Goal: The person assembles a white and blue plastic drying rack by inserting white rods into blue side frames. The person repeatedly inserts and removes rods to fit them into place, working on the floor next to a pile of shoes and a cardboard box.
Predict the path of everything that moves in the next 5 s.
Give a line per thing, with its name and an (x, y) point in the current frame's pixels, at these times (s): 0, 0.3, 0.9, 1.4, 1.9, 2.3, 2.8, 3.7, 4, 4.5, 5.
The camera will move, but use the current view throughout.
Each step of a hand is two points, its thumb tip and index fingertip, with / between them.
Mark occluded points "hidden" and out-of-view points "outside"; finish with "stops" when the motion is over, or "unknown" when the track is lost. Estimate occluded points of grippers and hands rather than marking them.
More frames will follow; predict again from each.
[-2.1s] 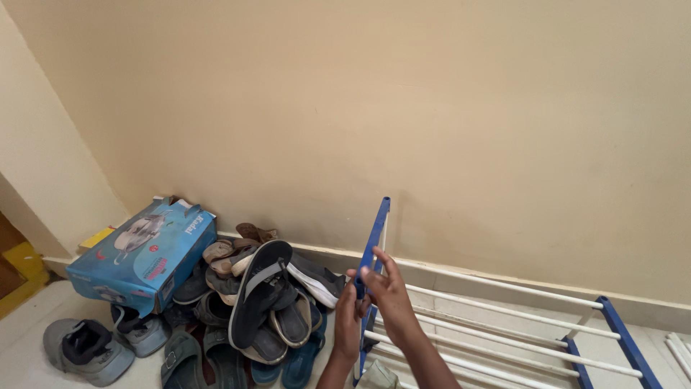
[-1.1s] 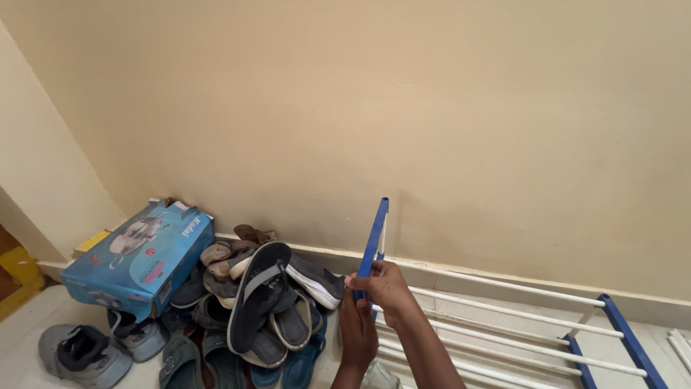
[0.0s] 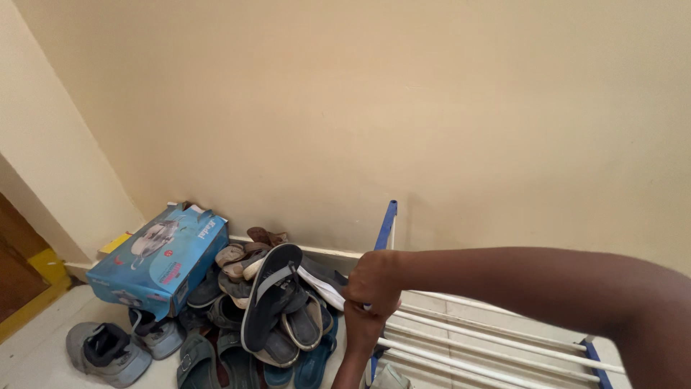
blue plastic side bar: (381, 244) (377, 248) (379, 255) (376, 252) (381, 256) (378, 263) (416, 262) (435, 189) (457, 172) (465, 219) (578, 225)
left hand: (395, 302)/(386, 287) (392, 314)/(373, 293) (381, 330)/(373, 309) (334, 298)/(355, 293) (396, 257)/(372, 204) (393, 256)/(408, 208) (391, 230)/(386, 225) (420, 195)/(403, 200) (430, 175)/(414, 172) (433, 211)/(428, 195) (533, 236)/(542, 194)
right hand: (379, 309)/(367, 296) (370, 319)/(358, 310) (372, 323)/(364, 312) (389, 308)/(351, 288) (388, 252)/(395, 232) (376, 230)/(372, 233) (370, 224)/(374, 219) (374, 220)/(377, 240) (373, 222)/(378, 244) (526, 217)/(486, 224) (594, 263)/(593, 263)

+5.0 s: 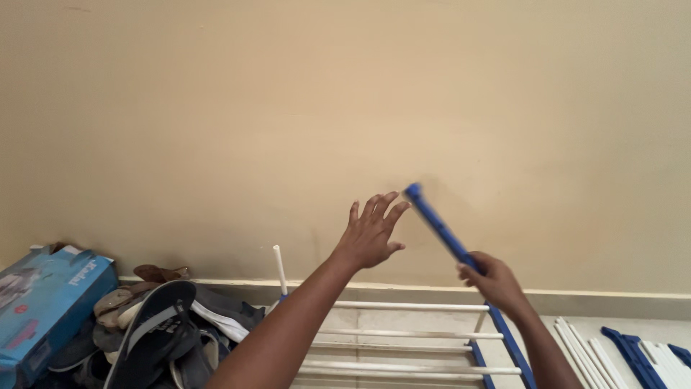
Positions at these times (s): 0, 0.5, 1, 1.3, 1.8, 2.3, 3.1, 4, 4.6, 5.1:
blue plastic side bar: (444, 232) (545, 315) (541, 376) (545, 375) (533, 354) (520, 332) (520, 332) hidden hidden hidden
left hand: (401, 248)/(404, 207) (400, 285)/(403, 245) (379, 320)/(377, 283) (378, 324)/(374, 288) (354, 306)/(336, 266) (275, 305)/(260, 287) (293, 312)/(286, 307) (286, 311)/(274, 288) (286, 313)/(275, 289) (300, 316)/(286, 297)
right hand: (459, 266)/(460, 266) (545, 336)/(553, 330) (527, 384)/(545, 374) outside/(545, 374) (479, 286)/(491, 269) (289, 262)/(302, 256) (259, 256)/(271, 265) (270, 259)/(280, 268) (268, 262)/(283, 266) (259, 266)/(280, 263)

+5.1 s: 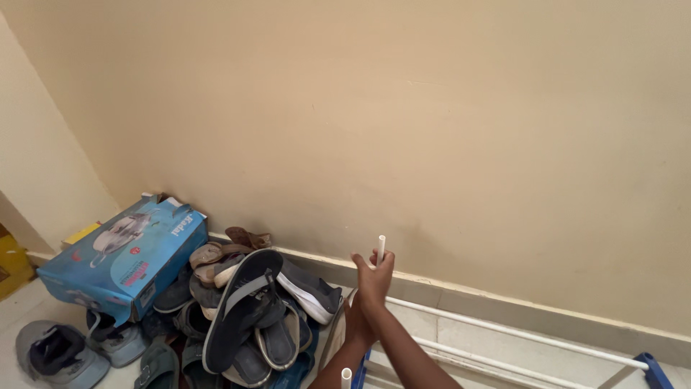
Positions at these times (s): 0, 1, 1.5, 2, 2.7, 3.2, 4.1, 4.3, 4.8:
short white rod: (380, 255) (383, 251) (382, 256) (396, 256) (357, 365) (357, 309) (355, 309) (362, 294) (439, 240)
short white rod: (345, 380) (345, 380) (345, 380) (345, 380) (349, 381) (363, 324) (360, 323) (365, 305) (436, 263)
white and blue plastic rack: (502, 362) (502, 362) (502, 362) (502, 362) (502, 362) (518, 385) (511, 371) (509, 367) (509, 388)
left hand: (387, 313)/(372, 288) (383, 309)/(372, 287) (380, 311)/(373, 283) (370, 304)/(359, 280) outside/(353, 363) (379, 353)/(367, 332) (371, 365)/(366, 346) (372, 357)/(367, 339) (372, 354)/(371, 338)
right hand: (355, 252)/(376, 253) (371, 246)/(375, 261) (374, 248)/(380, 259) (372, 254)/(391, 269) (329, 362)/(335, 361) (342, 297)/(347, 324) (343, 301)/(341, 310) (360, 271)/(357, 285) (424, 211)/(437, 223)

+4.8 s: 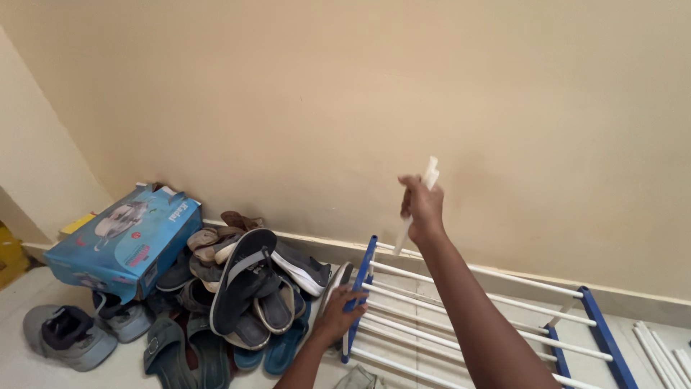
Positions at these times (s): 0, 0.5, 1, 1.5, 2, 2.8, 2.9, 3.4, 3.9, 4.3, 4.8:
blue plastic side bar: hidden (653, 366) (653, 366) (653, 366) (653, 366) (686, 383) (690, 384) outside outside stops
short white rod: (416, 200) (494, 258) (650, 328) outside (646, 383) hidden hidden hidden hidden hidden hidden
short white rod: (413, 216) (494, 270) (649, 346) outside outside hidden hidden hidden hidden hidden hidden
white and blue plastic rack: (475, 322) (476, 329) (460, 324) (460, 324) (460, 324) (460, 324) (460, 324) (460, 324) (460, 324) (460, 324) (477, 332)
left hand: (365, 304)/(364, 292) (402, 299)/(402, 282) (459, 311)/(453, 288) (464, 316)/(453, 289) (464, 316)/(454, 288) (464, 314)/(455, 286) (465, 315)/(455, 286) (466, 315)/(455, 287) (462, 314)/(452, 287) (461, 312)/(443, 282) (361, 299)/(343, 290)
right hand: (404, 178)/(414, 187) (494, 243)/(488, 242) (638, 317)/(643, 318) (664, 387)/(668, 368) (638, 384)/(646, 369) outside outside outside/(670, 383) (550, 300)/(558, 278) (466, 328)/(469, 307) (388, 336)/(396, 315)

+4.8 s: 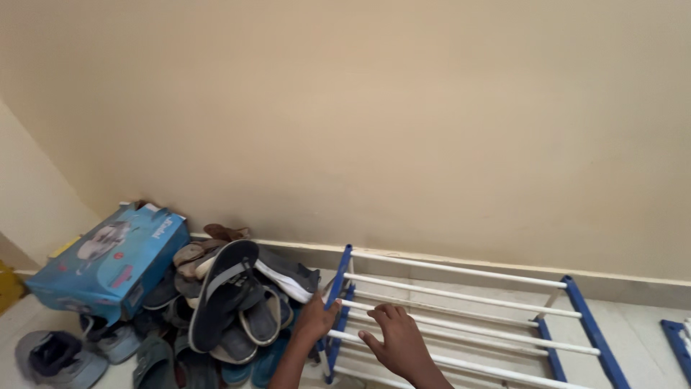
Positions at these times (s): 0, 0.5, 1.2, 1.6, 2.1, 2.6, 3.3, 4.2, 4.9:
left hand: (340, 299)/(323, 291) (325, 302)/(334, 316) (330, 317)/(342, 324) (330, 316)/(336, 329) (327, 311)/(338, 320) (347, 284)/(335, 277) (344, 282)/(340, 257) stops
right hand: (361, 335)/(371, 313) (327, 340)/(338, 318) (332, 342)/(337, 323) (332, 335)/(338, 323) (330, 335)/(339, 319) (382, 315)/(391, 291) (347, 280)/(348, 270) (353, 284)/(354, 271) (352, 283)/(354, 270)

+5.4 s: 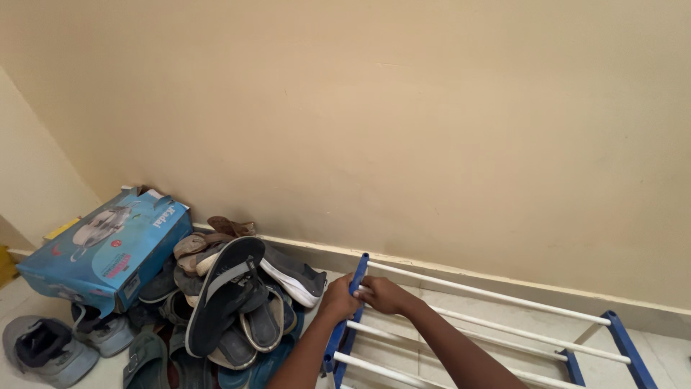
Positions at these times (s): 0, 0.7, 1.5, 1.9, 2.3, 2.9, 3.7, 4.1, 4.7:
white and blue plastic rack: (484, 347) (483, 344) (481, 344) (479, 342) (477, 343) (478, 344) (471, 334) stops
left hand: (359, 300)/(362, 277) (359, 301)/(354, 275) (359, 291)/(355, 273) (361, 298)/(354, 286) (365, 292)/(361, 295) (359, 285)/(343, 260) (359, 272)/(368, 258) (359, 270)/(370, 258) (362, 276)/(365, 251)
right hand: (356, 294)/(360, 289) (356, 295)/(361, 284) (359, 295)/(362, 282) (358, 291)/(364, 281) (366, 291)/(374, 285) (374, 273)/(378, 260) (363, 275)/(363, 259) stops

